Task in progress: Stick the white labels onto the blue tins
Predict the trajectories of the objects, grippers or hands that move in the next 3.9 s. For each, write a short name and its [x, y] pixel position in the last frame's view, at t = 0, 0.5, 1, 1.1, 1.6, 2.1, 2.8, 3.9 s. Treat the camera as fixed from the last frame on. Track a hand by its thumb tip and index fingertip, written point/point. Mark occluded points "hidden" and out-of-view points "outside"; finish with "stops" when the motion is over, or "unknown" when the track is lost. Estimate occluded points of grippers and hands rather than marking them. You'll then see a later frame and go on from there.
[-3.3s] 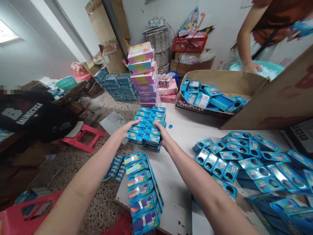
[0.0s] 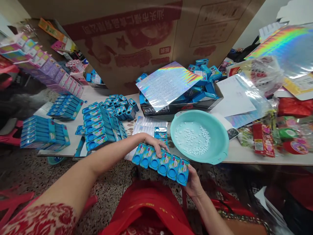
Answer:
pack of blue tins: [161, 163] [166, 146] [161, 142] [157, 135] stops
sheet of white labels: [145, 131] [145, 131] [145, 131] [140, 141] [147, 143] [143, 145] [141, 147] [109, 169]
left hand: [160, 158]/[170, 156] [160, 119]/[155, 109] [150, 129]/[155, 128] [147, 132]/[144, 130] [145, 137]/[143, 137] [144, 138]/[141, 138] [132, 141]/[133, 143] [102, 179]/[104, 184]
right hand: [186, 162]/[179, 158] [177, 155]/[176, 151] [173, 149]/[166, 147] [177, 152]/[169, 152] [165, 150]/[160, 151] [166, 151]/[163, 151] [168, 148]/[165, 148] [116, 153]/[114, 156]

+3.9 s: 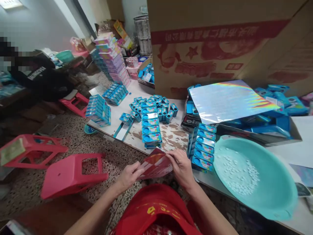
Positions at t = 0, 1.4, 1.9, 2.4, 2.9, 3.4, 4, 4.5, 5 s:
sheet of white labels: [156, 164] [139, 173] [138, 174] [144, 176] [143, 176] [143, 165] [141, 162] [145, 161] [138, 170]
left hand: [142, 168]/[141, 173] [135, 147]/[137, 151] [128, 141]/[136, 139] [126, 147]/[137, 136] [123, 138]/[130, 139] [129, 143]/[127, 137] [129, 142]/[129, 143] [123, 141]/[122, 144] [135, 152]/[136, 144]
right hand: [167, 153]/[164, 154] [142, 163]/[139, 149] [142, 161]/[141, 156] [143, 161]/[143, 141] [141, 157]/[139, 149] [139, 156]/[142, 147] [141, 156]/[139, 153] [146, 156]/[143, 154] [150, 149]/[150, 151]

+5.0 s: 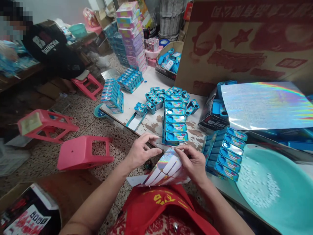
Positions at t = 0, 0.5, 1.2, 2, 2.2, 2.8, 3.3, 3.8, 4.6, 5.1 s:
sheet of white labels: [165, 170] [166, 162] [171, 163] [168, 169] [169, 168] [174, 166] [168, 176] [172, 180] [174, 187] [194, 174]
small white label: hidden hidden hidden hidden hidden hidden hidden hidden [150, 145] [172, 133]
left hand: [161, 149]/[160, 141] [160, 145]/[154, 152] [153, 148]/[159, 160] [163, 150]/[163, 148] [156, 140]/[155, 143] [160, 160]/[164, 165] [162, 152]/[165, 145] [159, 156]/[162, 152] [151, 145]/[152, 148] [172, 135]/[171, 131]
right hand: [177, 149]/[175, 150] [175, 158]/[171, 157] [175, 162]/[171, 156] [168, 168]/[166, 158] [170, 167]/[165, 157] [171, 164]/[168, 153] [177, 156]/[175, 149] [175, 160]/[171, 151] [174, 165]/[170, 153] [178, 156]/[182, 141]

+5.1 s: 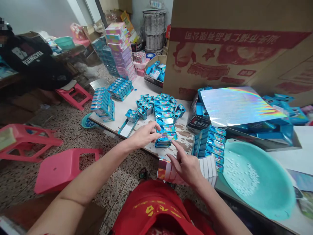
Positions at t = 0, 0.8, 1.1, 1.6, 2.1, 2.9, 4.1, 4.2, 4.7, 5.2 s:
sheet of white labels: [185, 170] [190, 166] [190, 167] [189, 166] [188, 165] [178, 164] [171, 179] [171, 178] [165, 179] [161, 186]
left hand: [162, 135]/[161, 132] [164, 134]/[161, 131] [158, 133]/[154, 131] [159, 135]/[153, 141] [160, 138]/[154, 146] unknown
right hand: [170, 154]/[172, 141] [167, 148]/[167, 136] [167, 148]/[168, 135] [166, 148]/[168, 136] [167, 148]/[169, 135] [166, 140]/[169, 138] [165, 159]/[166, 165] [165, 158]/[163, 159] [167, 159]/[164, 152] [158, 170]/[152, 165]

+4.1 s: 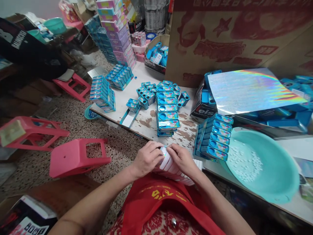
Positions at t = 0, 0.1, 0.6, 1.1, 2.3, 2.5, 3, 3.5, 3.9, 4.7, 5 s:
sheet of white labels: [173, 167] [173, 166] [167, 167] [163, 174] [175, 147] [175, 145] [177, 145] [174, 144] [174, 144] [175, 144] [176, 149]
small white label: hidden hidden hidden [159, 148] [167, 113] [167, 114] [165, 116] [163, 116] [163, 116] hidden hidden
left hand: [163, 155]/[164, 155] [163, 154]/[164, 155] [156, 151]/[156, 154] [159, 144]/[160, 143] [164, 111]/[164, 110] [163, 112]/[164, 113] [162, 114]/[159, 111] [159, 116]/[155, 114] [153, 109]/[157, 113] [161, 119]/[164, 113] [171, 146]/[171, 145]
right hand: [167, 148]/[168, 154] [167, 148]/[165, 148] [169, 148]/[166, 141] [160, 158]/[154, 154] [170, 129]/[173, 114] [166, 128]/[169, 115] [164, 127]/[168, 116] [164, 126]/[169, 116] [164, 126]/[169, 114] [170, 127]/[171, 123] [177, 134]/[176, 138]

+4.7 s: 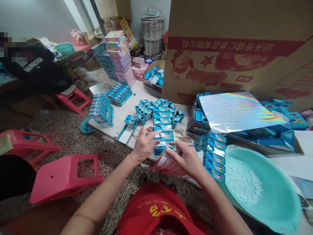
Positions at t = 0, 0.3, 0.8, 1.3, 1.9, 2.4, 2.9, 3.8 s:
sheet of white labels: [172, 166] [173, 173] [163, 167] [168, 178] [185, 183] [191, 203] [186, 206] [198, 198]
left hand: [159, 140]/[161, 133] [168, 170]/[168, 167] [151, 151]/[146, 146] [163, 153]/[155, 137] [173, 172]/[170, 170] [179, 170]/[183, 159] [183, 181]/[191, 176] [177, 178]/[183, 171]
right hand: [167, 148]/[168, 143] [173, 157]/[173, 160] [168, 175]/[173, 155] [185, 176]/[192, 153] [203, 182]/[201, 187] [190, 175]/[188, 184] [193, 176]/[193, 186] [207, 175]/[207, 186]

